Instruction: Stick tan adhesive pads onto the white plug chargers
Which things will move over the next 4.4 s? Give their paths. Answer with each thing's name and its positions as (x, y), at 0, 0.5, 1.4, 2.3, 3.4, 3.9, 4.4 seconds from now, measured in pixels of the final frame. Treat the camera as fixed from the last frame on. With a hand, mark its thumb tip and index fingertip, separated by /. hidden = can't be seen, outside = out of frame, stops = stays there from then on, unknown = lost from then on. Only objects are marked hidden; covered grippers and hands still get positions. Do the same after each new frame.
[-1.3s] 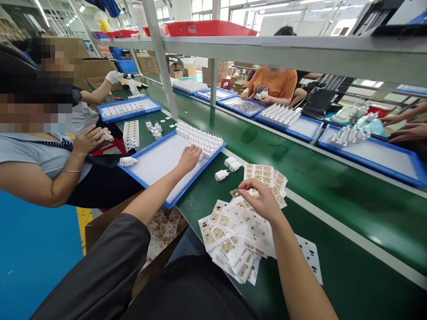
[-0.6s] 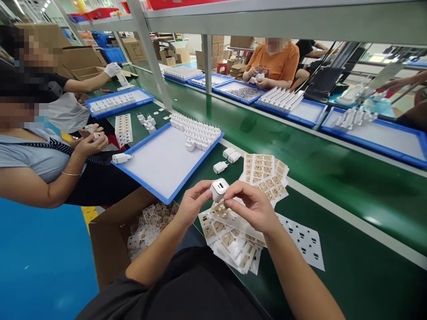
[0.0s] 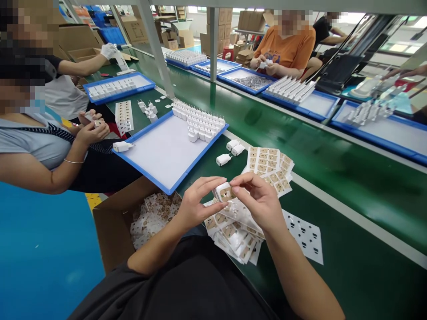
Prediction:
white plug charger: (222, 191) (221, 191) (221, 192) (221, 195) (226, 159) (222, 159) (222, 159)
tan adhesive pad: (226, 194) (225, 194) (223, 194) (223, 199) (263, 164) (223, 181) hidden
left hand: (226, 203)/(227, 180) (227, 203)/(228, 182) (226, 205)/(224, 181) (228, 201)/(225, 191) (230, 172)/(230, 165) (221, 182)/(220, 181) unknown
right hand: (235, 186)/(233, 186) (232, 187)/(231, 187) (229, 186)/(229, 182) (225, 191)/(225, 191) (262, 165)/(264, 160) (227, 179)/(225, 179) (229, 190)/(223, 187)

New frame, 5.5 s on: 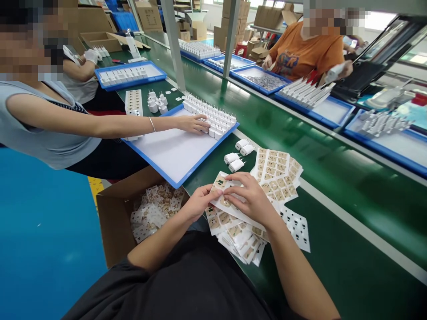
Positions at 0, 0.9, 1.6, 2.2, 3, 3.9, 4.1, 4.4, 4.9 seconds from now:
white plug charger: hidden (219, 130) (214, 167) (223, 186) (228, 191) (230, 194) (227, 188) (230, 193) (230, 194)
white plug charger: hidden (224, 131) (222, 172) stops
tan adhesive pad: (219, 193) (234, 186) (236, 185) (231, 202) (234, 193) (233, 196) (229, 189) (233, 198) (233, 197)
white pad backing sheet: (258, 214) (274, 232) stops
left hand: (224, 190)/(223, 195) (226, 136)/(215, 120) (222, 179)/(220, 164) (222, 192)/(218, 179) (230, 198)/(230, 184) (231, 198)/(230, 186) (228, 195)/(225, 183) (231, 195)/(230, 190) (230, 195)/(229, 191)
right hand: (227, 193)/(223, 194) (244, 182)/(242, 184) (244, 183)/(243, 185) (236, 199)/(235, 200) (241, 188)/(241, 187) (242, 186)/(244, 184) (236, 192)/(235, 179) (237, 191)/(236, 187) (238, 192)/(236, 189)

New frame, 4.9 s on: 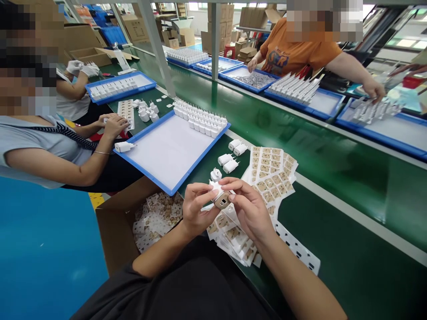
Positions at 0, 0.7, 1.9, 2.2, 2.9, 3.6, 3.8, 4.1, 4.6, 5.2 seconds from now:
white plug charger: (220, 196) (212, 151) (216, 153) stops
white plug charger: (216, 175) (216, 175) (216, 175) (216, 175) (216, 175) (216, 175) (216, 175) (216, 175) (218, 175) (222, 189)
tan adhesive pad: (223, 200) (259, 175) (203, 194) hidden hidden hidden hidden hidden hidden hidden
tan adhesive pad: hidden hidden hidden hidden (215, 192) (217, 195) (215, 200) (235, 183) (233, 190) (225, 207)
white pad backing sheet: (264, 234) (264, 234) (264, 234) (254, 227) (237, 227) (253, 230) (249, 234) (263, 235) stops
left hand: (222, 198)/(218, 194) (214, 157)/(208, 147) (202, 194)/(200, 195) (167, 207)/(166, 207) (211, 192)/(212, 193) (219, 192)/(218, 196) (217, 189)/(216, 194) (219, 189)/(217, 189) (222, 179)/(216, 170) (214, 187)/(221, 180)
right hand: (228, 195)/(225, 191) (264, 171)/(266, 170) (228, 182)/(226, 177) (230, 191)/(227, 184) (228, 191)/(220, 186) (221, 194)/(218, 195) (223, 200)/(221, 202) (243, 182)/(244, 183) (238, 185)/(239, 187) (228, 203)/(231, 202)

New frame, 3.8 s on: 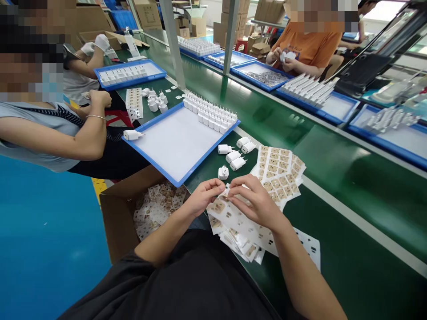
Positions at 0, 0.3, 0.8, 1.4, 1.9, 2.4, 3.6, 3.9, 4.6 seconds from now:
white plug charger: (223, 172) (223, 172) (226, 171) (231, 185) (228, 187) (232, 192) (229, 191) (231, 190) (228, 195)
tan adhesive pad: (225, 196) (246, 181) (243, 188) (237, 203) (237, 200) (237, 194) (232, 192) (235, 193) (232, 197)
white pad backing sheet: (266, 231) (279, 233) stops
left hand: (227, 185)/(223, 190) (225, 185)/(223, 185) (231, 175)/(224, 166) (224, 182)/(231, 176) (233, 197)/(233, 178) (237, 204)/(240, 183) (234, 201)/(234, 181) (234, 198)/(235, 185) (235, 203)/(233, 187)
right hand: (233, 196)/(230, 198) (255, 180)/(255, 181) (249, 183)/(249, 185) (241, 199)/(243, 198) (243, 193)/(245, 193) (245, 188)/(246, 188) (239, 190)/(239, 181) (233, 194)/(236, 185) (238, 193)/(235, 187)

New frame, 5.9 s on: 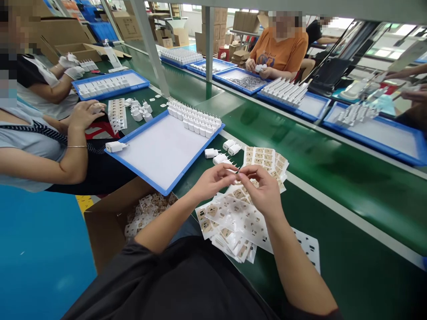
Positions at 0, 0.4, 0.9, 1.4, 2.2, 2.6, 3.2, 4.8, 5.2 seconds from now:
tan adhesive pad: (236, 173) (168, 216) hidden hidden hidden hidden hidden hidden hidden
tan adhesive pad: hidden hidden hidden (208, 201) (207, 199) (210, 199) (211, 202) (236, 179) (238, 175)
white pad backing sheet: (260, 227) (258, 227) (251, 229) (235, 220) (232, 211) (237, 214) (235, 220) (99, 211) (155, 221)
left hand: (233, 173)/(236, 171) (169, 208)/(169, 210) (166, 205)/(164, 205) (211, 200)/(211, 202) (211, 189)/(207, 200) (211, 195)/(211, 201) (209, 194)/(205, 200) (134, 227)/(130, 227) (149, 215)/(146, 222)
right hand: (239, 174)/(238, 173) (222, 198)/(224, 193) (224, 197)/(223, 198) (220, 189)/(219, 185) (211, 202)/(209, 206) (213, 195)/(212, 198) (217, 200)/(215, 202) (239, 175)/(242, 172) (243, 171)/(245, 171)

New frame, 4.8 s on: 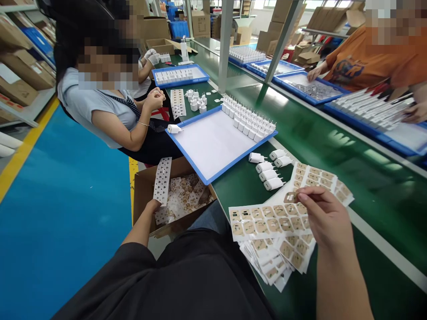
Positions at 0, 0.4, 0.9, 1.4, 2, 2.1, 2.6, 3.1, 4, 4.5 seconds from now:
white plug charger: hidden hidden hidden (265, 135) (267, 203) (267, 199) (265, 202) (272, 206) (276, 207) (276, 207)
tan adhesive pad: (292, 197) (296, 194) (303, 195) (300, 196) (282, 222) (280, 220) (290, 211) (281, 210) (277, 209) (277, 211)
white pad backing sheet: (162, 180) (231, 211) stops
left hand: (167, 201)/(163, 200) (182, 196)/(179, 201) (262, 141)/(271, 128) (267, 142)/(263, 131) (269, 215)/(267, 195) (269, 209)/(267, 190) (269, 213)/(272, 196) (278, 217)/(276, 199) (276, 212)/(278, 199) (276, 209)/(275, 201)
right hand: (299, 195)/(302, 191) (305, 192)/(306, 192) (316, 194)/(312, 194) (313, 195)/(308, 195) (290, 214)/(290, 216) (287, 213)/(287, 215) (299, 206)/(300, 209) (292, 205)/(291, 207) (288, 206)/(291, 210) (282, 207)/(280, 200)

